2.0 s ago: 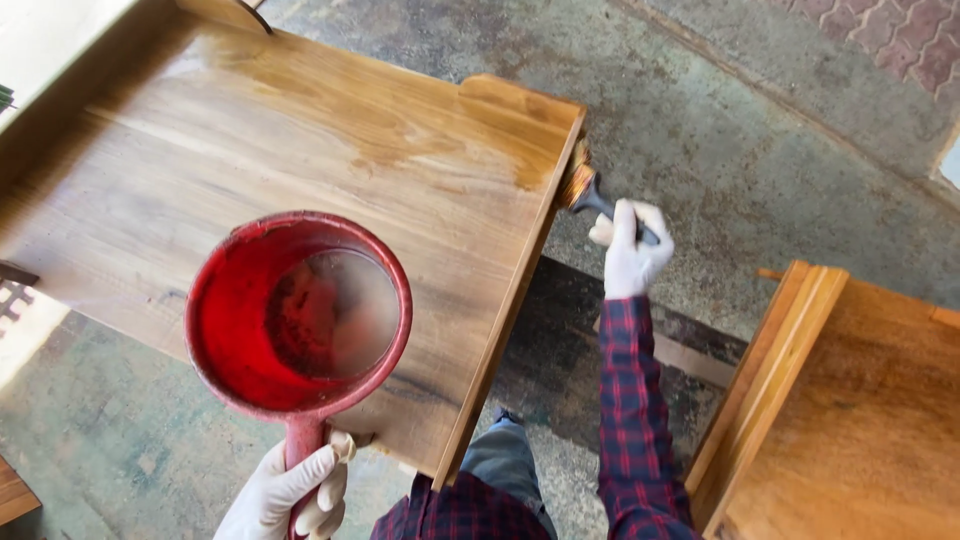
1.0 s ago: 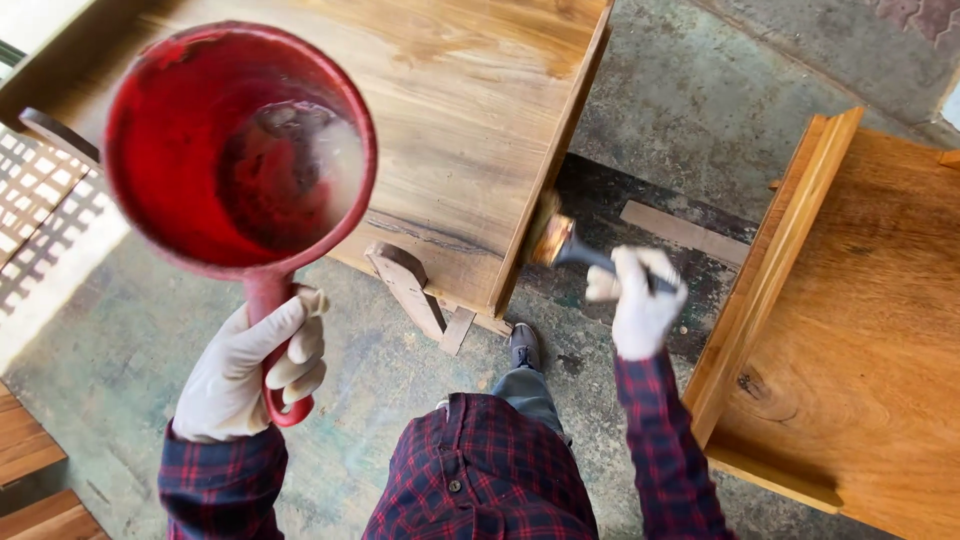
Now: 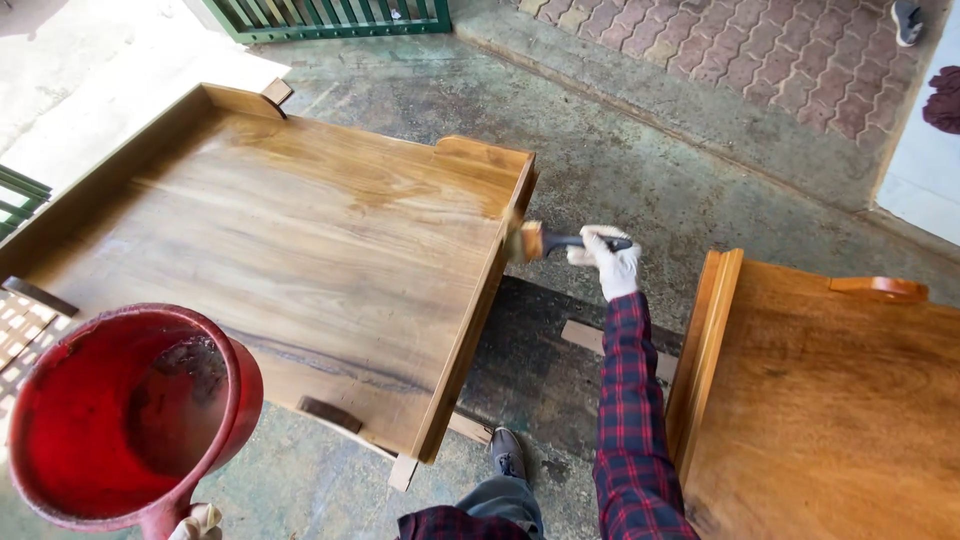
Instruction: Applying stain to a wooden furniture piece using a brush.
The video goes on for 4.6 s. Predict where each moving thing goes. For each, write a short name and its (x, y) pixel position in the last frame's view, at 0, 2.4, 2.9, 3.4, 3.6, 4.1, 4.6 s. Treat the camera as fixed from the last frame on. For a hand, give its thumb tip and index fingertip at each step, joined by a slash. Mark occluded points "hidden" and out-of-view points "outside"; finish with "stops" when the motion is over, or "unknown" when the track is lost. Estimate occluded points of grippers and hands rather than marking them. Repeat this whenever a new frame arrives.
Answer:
red plastic dipper: (135, 420) (193, 507) (200, 465) (204, 470) (201, 472) (206, 456) (184, 448)
black-handled paintbrush: (552, 240) (561, 220) (543, 268) (543, 227) (539, 285) (543, 183) (524, 245)
left hand: (214, 501)/(231, 489) outside outside outside outside outside outside
right hand: (587, 234)/(582, 230) (564, 232)/(570, 226) (557, 236)/(556, 238) (555, 227)/(553, 222) (557, 240)/(553, 245) (551, 182)/(556, 176) (536, 199)/(540, 206)

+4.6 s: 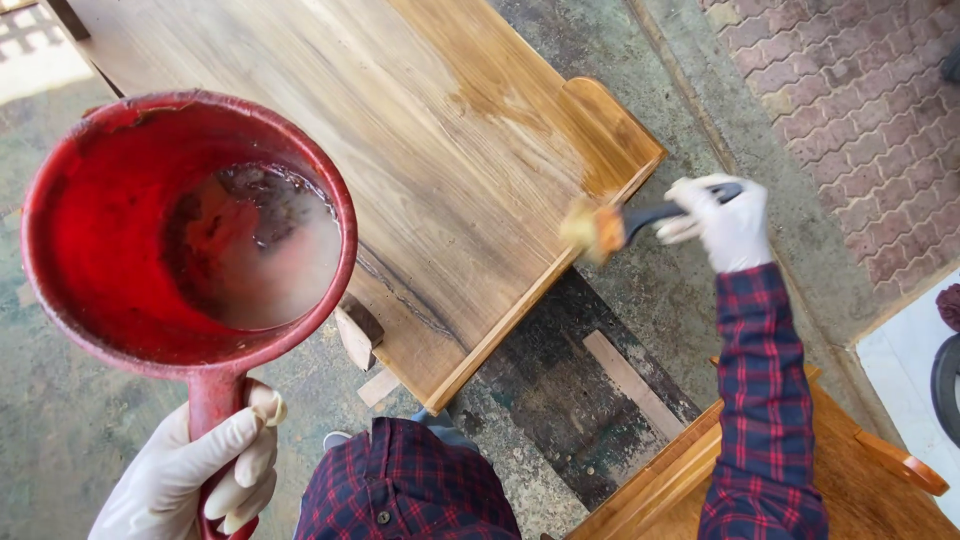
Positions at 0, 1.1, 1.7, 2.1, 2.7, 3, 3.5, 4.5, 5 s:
red plastic dipper: (190, 247) (165, 363) (177, 271) (201, 212) (236, 235) (225, 238) (283, 228) (319, 223) (319, 194)
black-handled paintbrush: (633, 222) (581, 400) (548, 380) (635, 268) (688, 178) (707, 189) (654, 257) (653, 216) (659, 227)
left hand: (250, 413)/(272, 410) (183, 532)/(213, 526) (200, 431)/(225, 425) (244, 357)/(263, 349) (280, 388)/(294, 373) (282, 397)/(291, 380) (335, 384)/(350, 378) (372, 373)/(382, 373) (339, 350)/(354, 346)
right hand: (684, 186)/(676, 193) (649, 409)/(640, 401) (594, 419)/(589, 402) (689, 279)/(683, 276) (695, 186)/(698, 183) (721, 180)/(719, 176) (682, 245)/(679, 242) (662, 227)/(664, 228) (717, 216)/(708, 220)

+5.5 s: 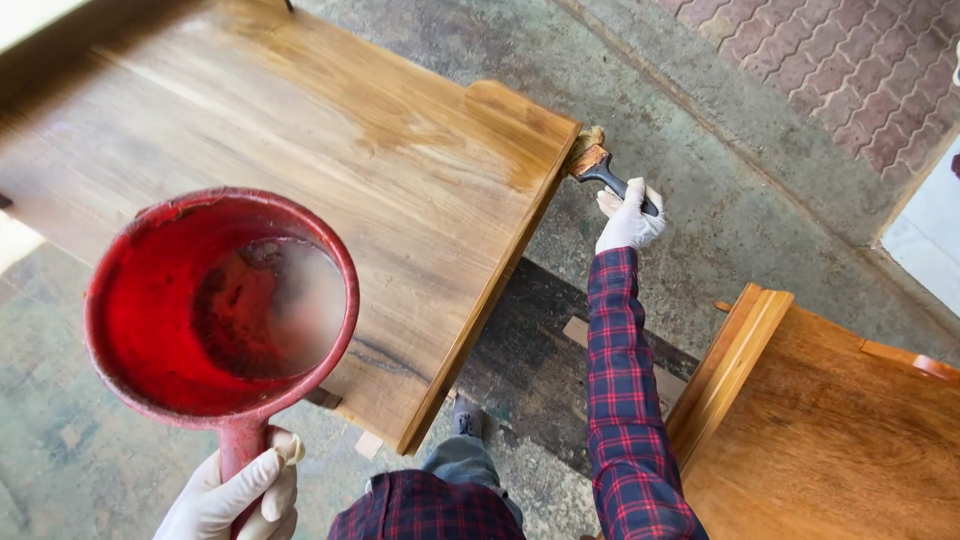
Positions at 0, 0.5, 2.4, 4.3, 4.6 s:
red plastic dipper: (222, 315) (143, 399) (107, 523) hidden hidden
black-handled paintbrush: (600, 171) (532, 338) (640, 195) (601, 191) (572, 283)
left hand: (273, 462)/(291, 450) outside outside unknown
right hand: (643, 180)/(637, 183) (580, 367)/(577, 360) (659, 197)/(661, 195) (638, 226)/(624, 217) (619, 315)/(604, 304)

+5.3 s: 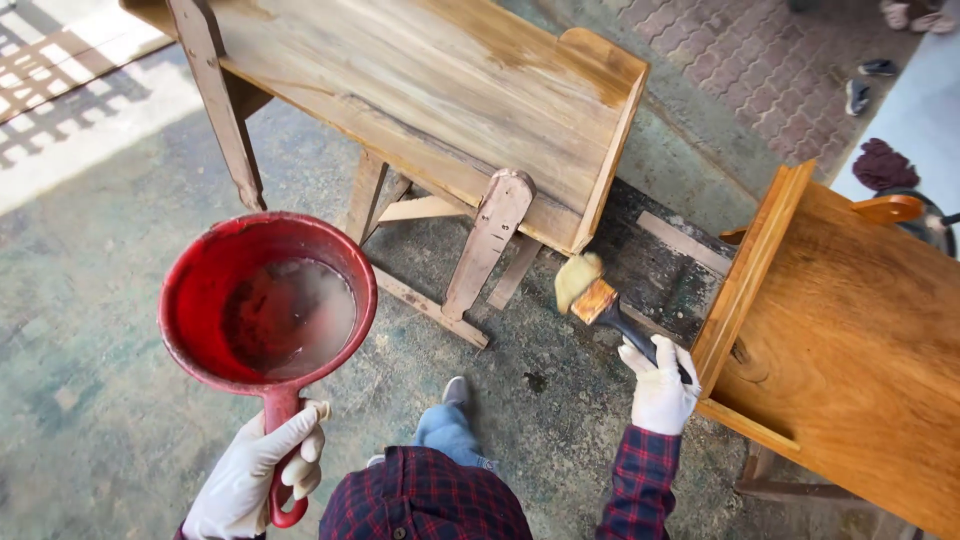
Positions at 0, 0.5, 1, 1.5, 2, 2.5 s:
red plastic dipper: (269, 315) (283, 220) (426, 106) (457, 112) (411, 75) (380, 46)
black-handled paintbrush: (607, 312) (691, 207) (449, 52) (460, 54) (428, 48) (482, 61)
left hand: (309, 415)/(324, 416) (321, 328)/(330, 341) (442, 189)/(439, 198) (456, 176)/(461, 181) (406, 143)/(405, 156) (368, 121)/(362, 139)
right hand: (672, 343)/(659, 340) (798, 263)/(783, 266) (463, 37)/(467, 37) (470, 77)/(474, 65) (459, 52)/(466, 54) (542, 33)/(533, 45)

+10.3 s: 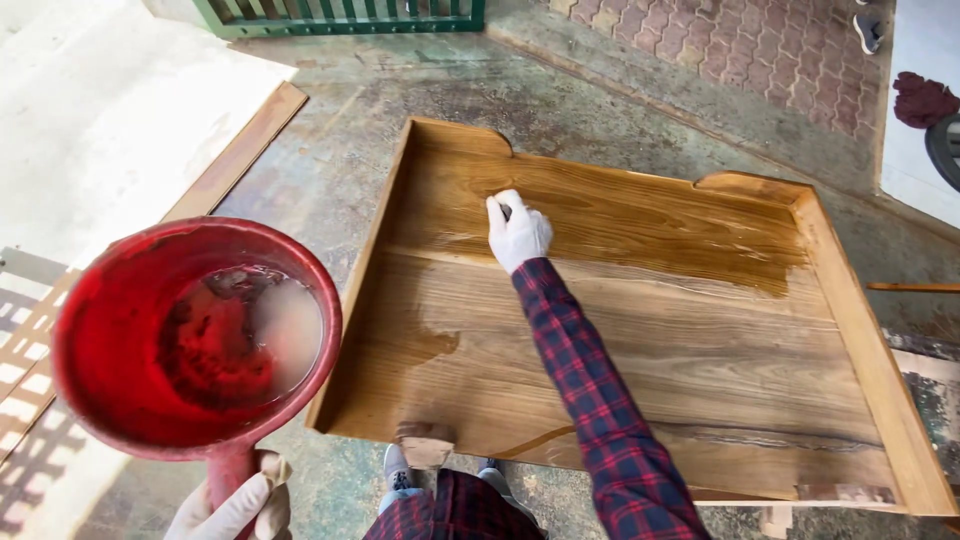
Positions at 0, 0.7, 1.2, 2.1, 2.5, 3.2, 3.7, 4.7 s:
red plastic dipper: hidden (134, 372) (171, 367) (156, 373) (147, 352) (178, 330) (359, 253) (482, 265)
black-handled paintbrush: (504, 210) (763, 296) (507, 219) (446, 173) (480, 302) (616, 246) (726, 279) (552, 268)
right hand: (490, 199)/(498, 205) (722, 270)/(735, 275) (550, 189)/(554, 198) (441, 202)/(450, 187) (503, 268)/(504, 276) (592, 249)/(609, 269) (752, 259)/(748, 273) (586, 270)/(584, 273)

